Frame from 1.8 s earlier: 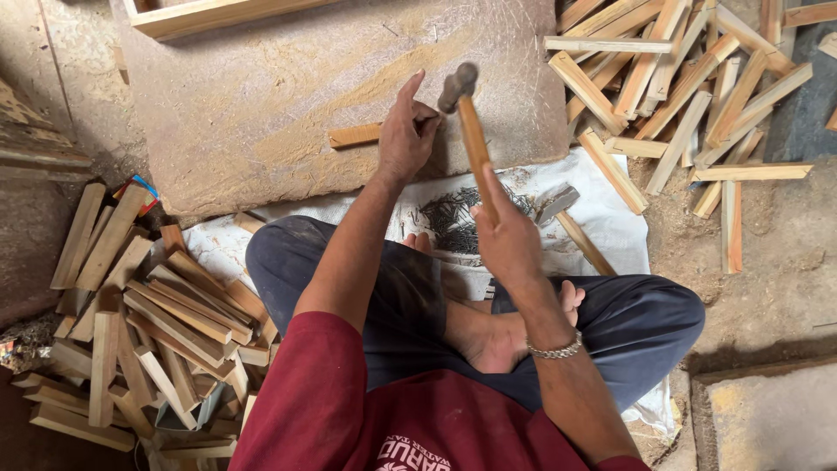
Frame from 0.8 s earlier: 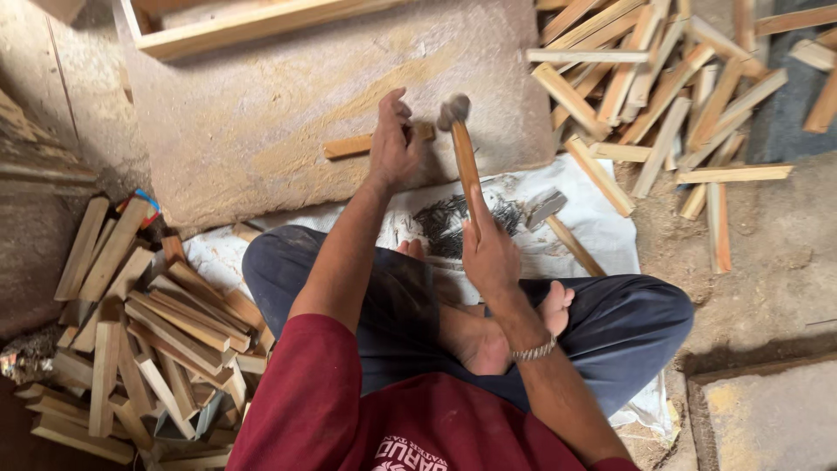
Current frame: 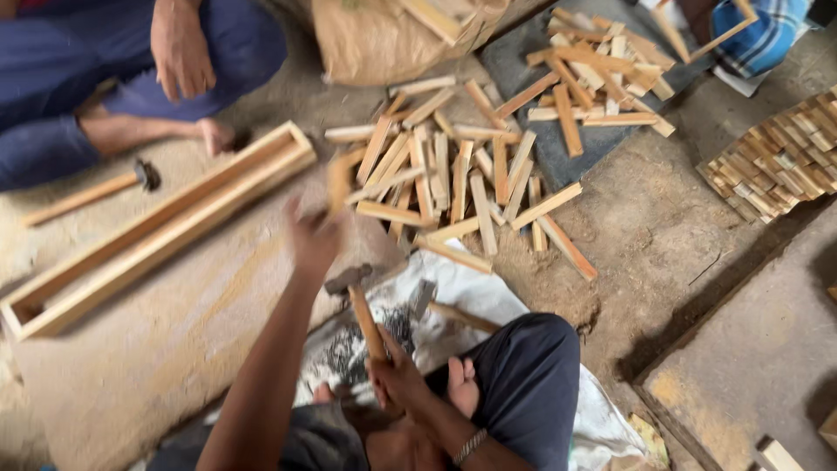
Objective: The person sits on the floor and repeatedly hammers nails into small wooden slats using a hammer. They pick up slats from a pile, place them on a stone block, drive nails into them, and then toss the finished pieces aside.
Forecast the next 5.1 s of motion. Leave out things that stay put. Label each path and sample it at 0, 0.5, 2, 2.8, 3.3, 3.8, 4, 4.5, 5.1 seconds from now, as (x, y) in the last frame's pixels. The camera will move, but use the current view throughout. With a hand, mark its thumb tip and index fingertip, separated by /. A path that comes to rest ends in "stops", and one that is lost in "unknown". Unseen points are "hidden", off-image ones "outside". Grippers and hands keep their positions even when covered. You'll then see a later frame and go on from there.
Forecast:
ball-peen hammer with wooden handle: (366, 321) (383, 311) (382, 322) (383, 325) (385, 323) (385, 318) (386, 317) (382, 320) (379, 327)
short orange-brown wooden slat: (340, 181) hidden (415, 171) stops
pale wooden slat with orange end: hidden hidden (176, 348) (290, 312) (284, 297) (274, 307) stops
short tan wooden slat: hidden hidden (146, 333) (182, 367) stops
left hand: (339, 218)/(305, 194) (216, 351)/(187, 345) (165, 341)/(150, 351) (293, 325)/(288, 318) (284, 305)/(283, 300) (343, 337)/(353, 318) (386, 355)/(385, 344) (386, 352)/(384, 350) (337, 331)/(338, 325)
right hand: (369, 363)/(381, 325) (391, 342)/(387, 336) (384, 348)/(379, 342) (386, 357)/(381, 346) (388, 353)/(382, 343) (389, 351)/(383, 338) (391, 349)/(383, 336) (386, 351)/(380, 339) (381, 357)/(376, 343)

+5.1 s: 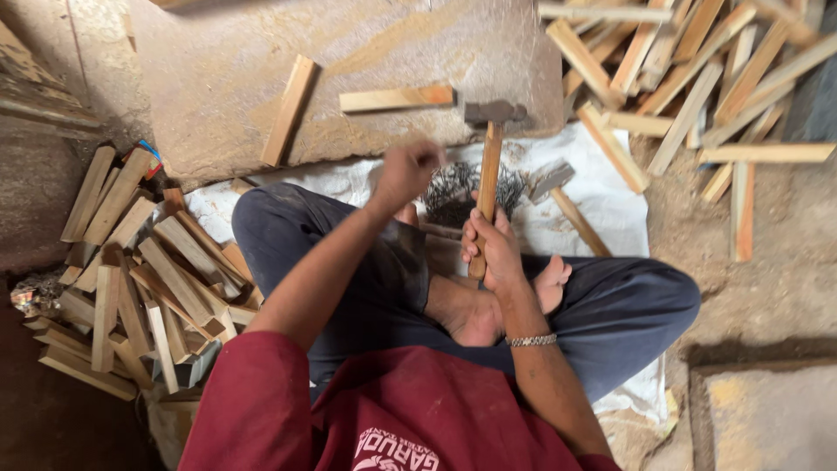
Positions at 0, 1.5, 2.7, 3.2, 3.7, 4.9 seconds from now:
ball-peen hammer with wooden handle: (488, 181) (492, 132) (499, 176) (489, 174) (491, 170) (497, 169)
left hand: (438, 159)/(441, 154) (451, 103)/(434, 53) (440, 98)/(454, 67) (358, 66)/(329, 62) (415, 99)/(409, 89) (458, 196)/(462, 194)
right hand: (475, 211)/(473, 194) (479, 193)/(506, 153) (478, 218)/(510, 186) (472, 218)/(501, 183) (471, 217)/(501, 182) (476, 213)/(506, 179)

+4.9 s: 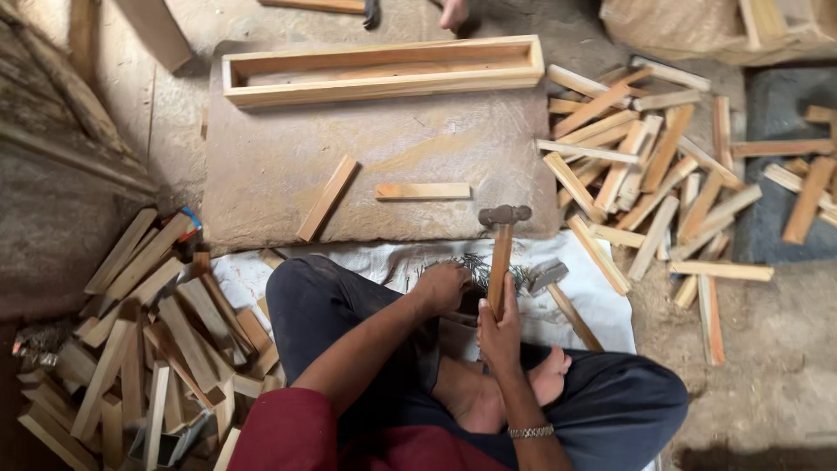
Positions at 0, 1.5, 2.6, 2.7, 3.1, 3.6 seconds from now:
ball-peen hammer with wooden handle: (500, 266) (498, 262) (491, 275) (492, 274) (509, 240) (506, 222)
pale wooden slat with orange end: (422, 191) (422, 191) (402, 206) (403, 206) (410, 205) (411, 206)
left hand: (462, 287)/(465, 286) (465, 163)/(465, 159) (451, 198)/(455, 193) (454, 200)/(457, 194) (461, 205)/(459, 173) (463, 206)/(454, 167)
right hand: (480, 304)/(507, 275) (479, 298)/(508, 268) (472, 319)/(498, 291) (474, 319)/(500, 291) (493, 293)/(518, 263) (490, 276)/(515, 245)

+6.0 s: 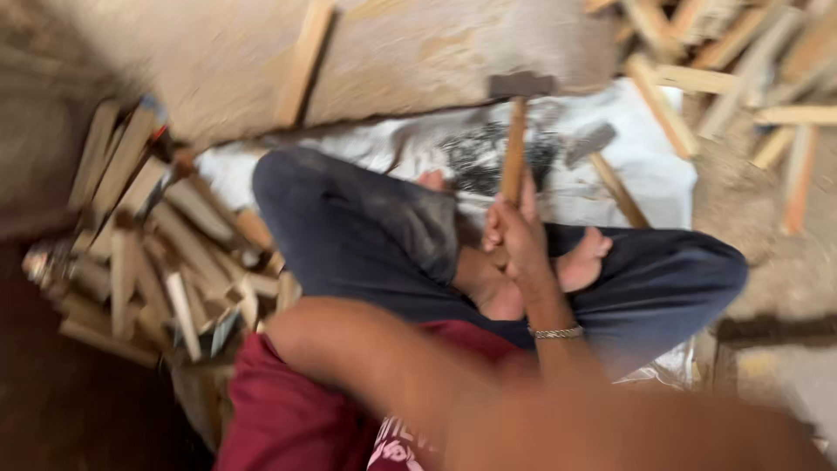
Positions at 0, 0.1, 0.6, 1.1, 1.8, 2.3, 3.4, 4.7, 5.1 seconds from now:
short tan wooden slat: (305, 63) (305, 63) (332, 32) (424, 44) (417, 44) (417, 44) (417, 44) (393, 60) (391, 62)
right hand: (498, 198)/(522, 163) (499, 196)/(523, 164) (498, 195)/(520, 159) (500, 192)/(520, 157) (502, 185)/(498, 166) (503, 184)/(497, 166) (507, 163)/(508, 156) (493, 186)/(489, 175) (497, 184)/(488, 175)

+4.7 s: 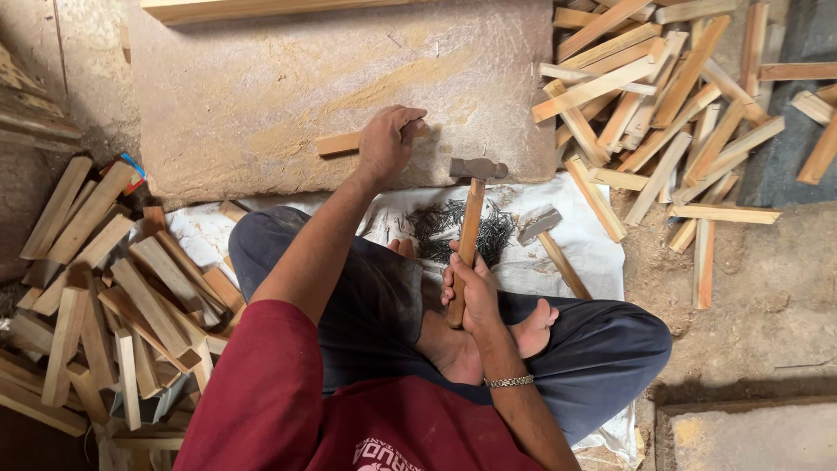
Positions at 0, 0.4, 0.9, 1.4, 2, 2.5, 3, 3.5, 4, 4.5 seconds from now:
ball-peen hammer with wooden handle: (468, 235) (469, 237) (480, 200) (468, 149) (481, 148) (472, 232) stops
short tan wooden slat: (369, 139) (367, 140) (374, 140) (375, 139) (375, 140) (373, 135) (411, 103) (393, 125) stops
left hand: (414, 122)/(421, 116) (418, 124)/(425, 119) (430, 133)/(423, 94) (433, 132)/(413, 80) (422, 131)/(401, 75) (423, 127)/(418, 86) (386, 63)/(384, 62) (390, 122)/(379, 104) (440, 213)/(434, 211) (443, 234)/(443, 225)
right hand: (456, 257)/(452, 245) (459, 255)/(451, 245) (470, 232)/(495, 192) (459, 194)/(477, 149) (463, 199)/(487, 165) (466, 245)/(493, 209) (458, 250)/(479, 218) stops

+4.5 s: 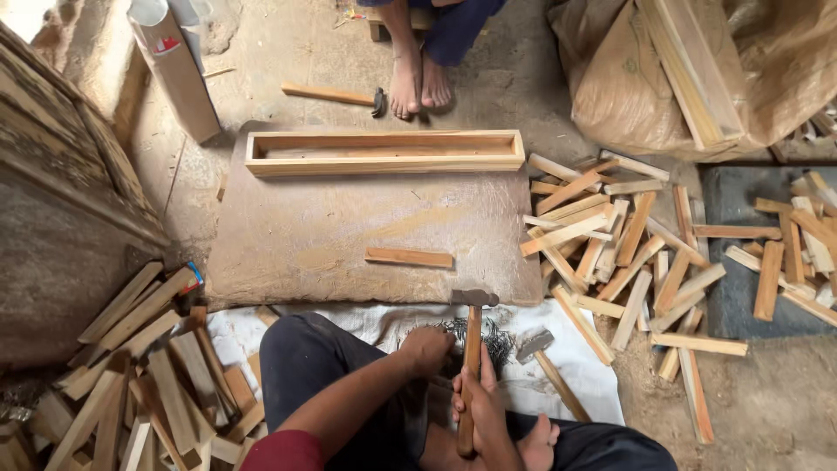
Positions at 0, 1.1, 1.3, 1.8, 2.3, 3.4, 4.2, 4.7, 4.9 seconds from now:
ball-peen hammer with wooden handle: (471, 356) (481, 364) (482, 368) (477, 303) (479, 340) (461, 288) (468, 284) (457, 303) (463, 344)
short tan wooden slat: (409, 258) (409, 258) (409, 258) (409, 258) (390, 265) (391, 264) (396, 263) stops
left hand: (447, 361)/(447, 353) (460, 351)/(468, 343) (459, 346)/(466, 334) (432, 279)/(435, 271) (431, 265)/(436, 260) (437, 274)/(425, 233) (419, 267)/(418, 232) (422, 261)/(415, 232) (418, 260)/(411, 228)
right hand: (465, 370)/(483, 343) (475, 378)/(492, 350) (474, 381)/(495, 353) (464, 339)/(487, 307) (466, 363)/(490, 337) (456, 334)/(471, 300) (462, 330)/(472, 296) (455, 346)/(468, 313) (455, 373)/(479, 340)

